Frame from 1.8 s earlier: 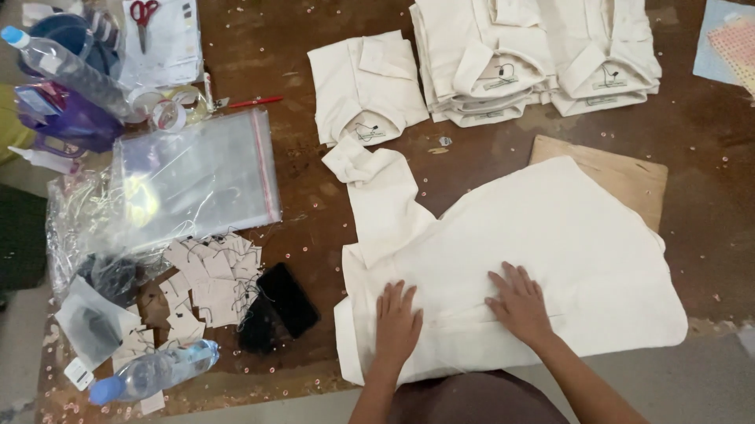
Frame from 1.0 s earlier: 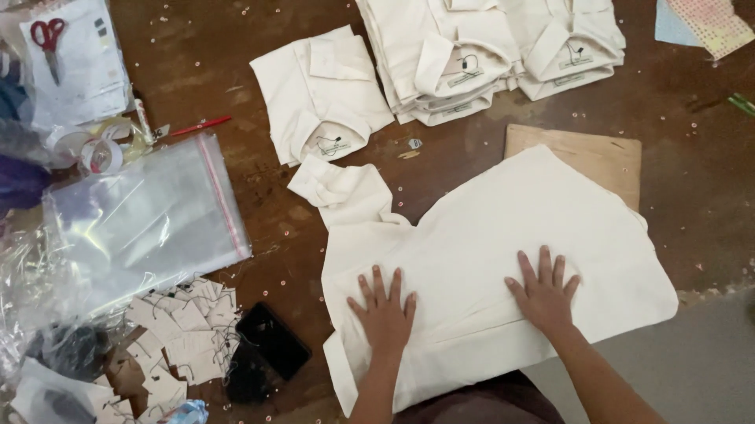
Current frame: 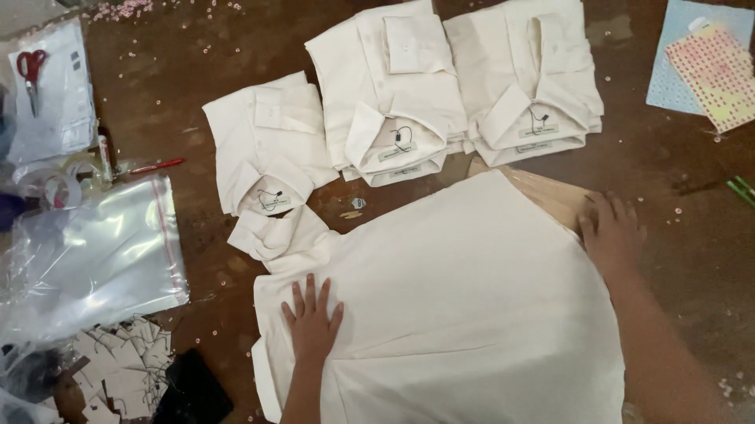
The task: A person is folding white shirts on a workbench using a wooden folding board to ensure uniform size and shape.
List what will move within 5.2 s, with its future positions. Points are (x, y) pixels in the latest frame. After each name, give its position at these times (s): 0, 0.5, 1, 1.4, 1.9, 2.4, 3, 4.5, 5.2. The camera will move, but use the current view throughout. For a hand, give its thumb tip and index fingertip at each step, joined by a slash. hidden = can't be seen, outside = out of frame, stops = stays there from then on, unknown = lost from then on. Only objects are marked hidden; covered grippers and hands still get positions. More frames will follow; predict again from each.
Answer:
white long-sleeved shirt: (442, 312) (442, 312) (442, 312) (442, 312) (442, 312) (442, 312) (440, 332) (422, 328) (440, 324)
wooden folding board: (549, 198) (609, 206) (515, 253) (333, 353) (326, 352) (296, 340) stops
left hand: (341, 306)/(326, 280) (329, 394)/(314, 375) outside/(279, 413) outside outside/(235, 423) outside outside outside outside
right hand: (584, 220)/(594, 202) (635, 236)/(642, 239) (519, 299)/(534, 292) (300, 349)/(318, 326) outside/(414, 409) outside outside outside (617, 408)/(650, 388)

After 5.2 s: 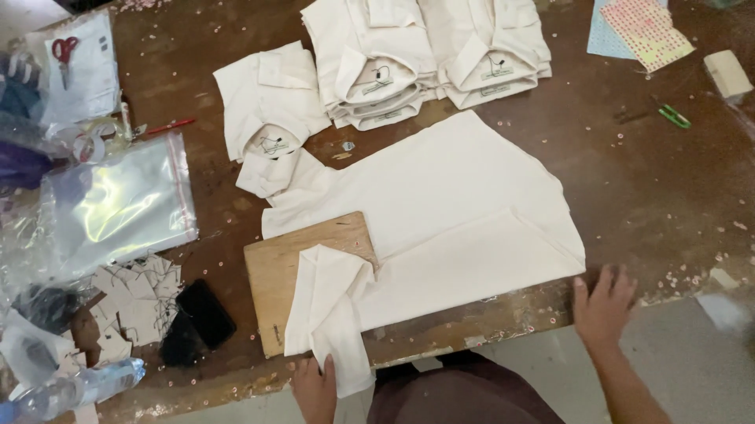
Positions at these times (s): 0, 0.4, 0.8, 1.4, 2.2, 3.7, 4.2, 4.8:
white long-sleeved shirt: (425, 236) (425, 237) (403, 240) (420, 235) (411, 229) (422, 255) stops
left hand: (328, 355)/(323, 377) (362, 321)/(368, 313) (345, 328)/(338, 309) (295, 307)/(296, 300) (291, 185)/(283, 189) (296, 277)/(292, 268) (387, 245)/(368, 223) (389, 225)/(365, 202)
right hand: (575, 280)/(602, 265) (394, 358)/(376, 329) (377, 181)/(392, 148) (490, 212)/(502, 200) (426, 137)/(428, 128) (467, 251)/(472, 230) (378, 249)/(376, 221) (407, 213)/(416, 187)

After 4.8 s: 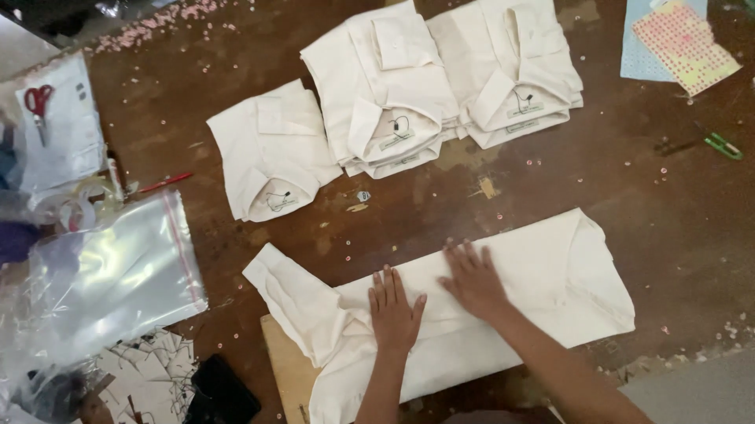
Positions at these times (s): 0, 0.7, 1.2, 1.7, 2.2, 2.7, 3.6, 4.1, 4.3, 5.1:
white long-sleeved shirt: (454, 312) (454, 312) (449, 322) (449, 331) (449, 332) (457, 328) (459, 327) (448, 328) stops
left hand: (422, 295)/(392, 270) (375, 325)/(370, 316) (305, 355)/(288, 351) (292, 407)/(301, 414) (316, 413)/(322, 397) (338, 421)/(331, 398) outside/(315, 395) (337, 414)/(326, 393) (376, 407)/(366, 383) (519, 342)/(491, 321)
right hand: (440, 279)/(447, 247) (488, 280)/(499, 252) (338, 346)/(335, 316) (390, 387)/(382, 372) (376, 383)/(389, 392) (363, 386)/(368, 366) (373, 331)/(357, 305) (352, 359)/(348, 331) (370, 351)/(357, 328) (537, 273)/(531, 243)

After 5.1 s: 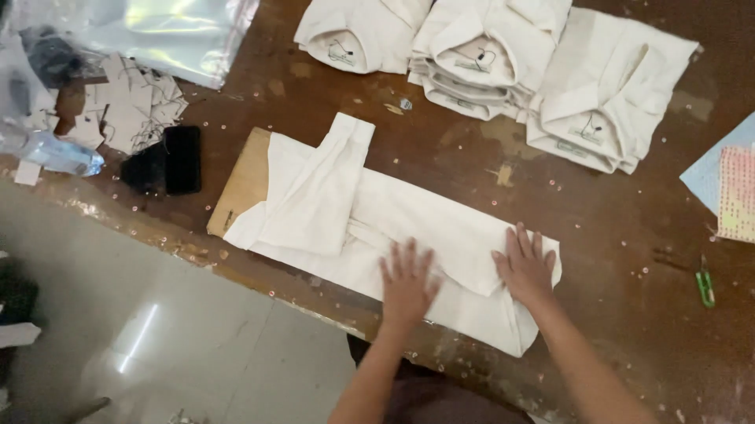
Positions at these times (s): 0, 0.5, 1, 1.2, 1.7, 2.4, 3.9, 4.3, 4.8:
white long-sleeved shirt: (395, 236) (395, 236) (389, 243) (374, 242) (372, 242) (304, 209) (308, 211) (313, 211) (315, 198)
wooden folding board: (243, 183) (243, 183) (243, 183) (243, 183) (243, 183) (243, 183) (394, 245) (395, 241) (415, 239)
left hand: (439, 278)/(431, 249) (518, 361)/(513, 321) (475, 333)/(477, 315) (435, 317)/(440, 317) (432, 327)/(430, 322) (274, 254)/(292, 246) (273, 292)/(278, 289) (266, 268)/(270, 266) (294, 259)/(305, 270)
right hand: (493, 248)/(507, 228) (532, 258)/(544, 237) (516, 240)/(515, 234) (482, 244)/(481, 217) (500, 293)/(480, 279) (288, 197)/(299, 203) (350, 206)/(337, 190) (376, 261)/(372, 263) (402, 263)/(401, 262)

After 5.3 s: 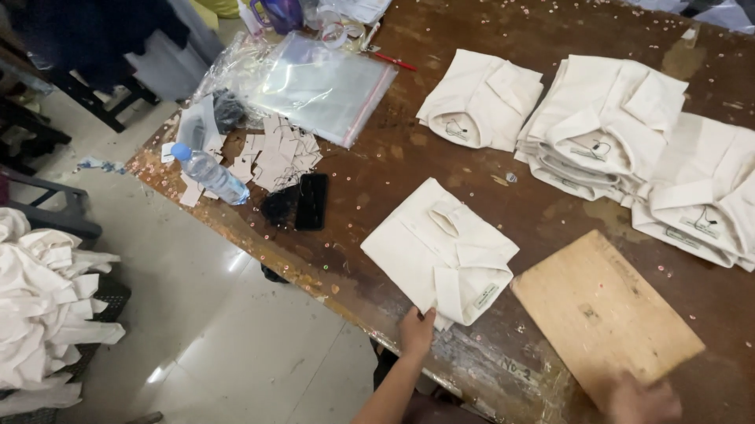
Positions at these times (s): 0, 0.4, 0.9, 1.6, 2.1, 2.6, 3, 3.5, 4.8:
white long-sleeved shirt: (440, 252) (427, 256) (386, 211) (391, 217) (391, 217) (391, 217) (391, 217) (395, 224) (387, 224)
paper hang tag with black string: hidden hidden hidden (268, 145) (317, 168) (367, 218) (448, 275) (457, 310) hidden
left hand: (430, 311)/(429, 325) (395, 300)/(393, 313) (321, 219)/(322, 224) (277, 156)/(268, 151) (307, 169)/(313, 172) (356, 214)/(362, 214) (385, 273)/(390, 262) (409, 285)/(418, 268) (388, 240)/(391, 247)
right hand: (611, 367)/(635, 369) (424, 309)/(418, 277) (352, 250)/(355, 222) (358, 254)/(359, 225) (365, 237)/(369, 216) (419, 270)/(412, 276) (479, 273)/(476, 286) (417, 290)/(411, 290) (414, 317)/(405, 308)

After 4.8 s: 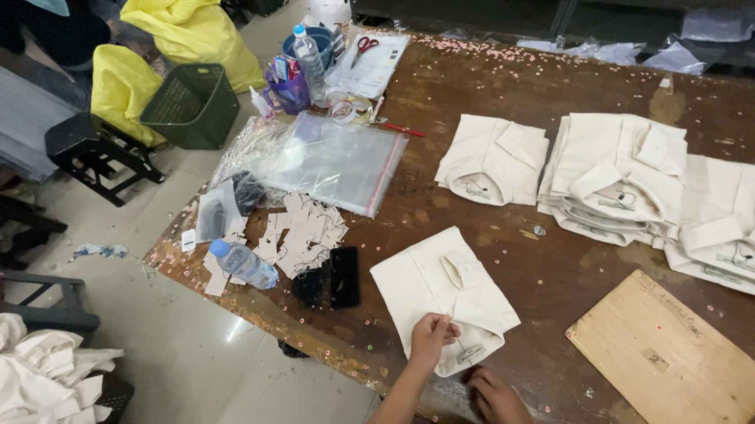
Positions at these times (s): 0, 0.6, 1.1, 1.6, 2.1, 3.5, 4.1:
white long-sleeved shirt: (444, 299) (443, 295) (442, 295) (442, 295) (442, 295) (441, 294) (454, 311)
paper hang tag with black string: hidden hidden (479, 383) (479, 382) (472, 382) (445, 333) (446, 361)
left hand: (448, 316)/(451, 323) (466, 344)/(469, 328) (470, 356)/(479, 334) (470, 352)/(475, 332) (475, 353)/(477, 338) (440, 361)/(433, 340) (436, 330)/(407, 329)
right hand: (480, 393)/(468, 384) (480, 380)/(482, 374) (476, 357)/(475, 356) (477, 356)/(475, 355) (476, 359)/(475, 358) (461, 338)/(460, 314) (471, 360)/(477, 346)

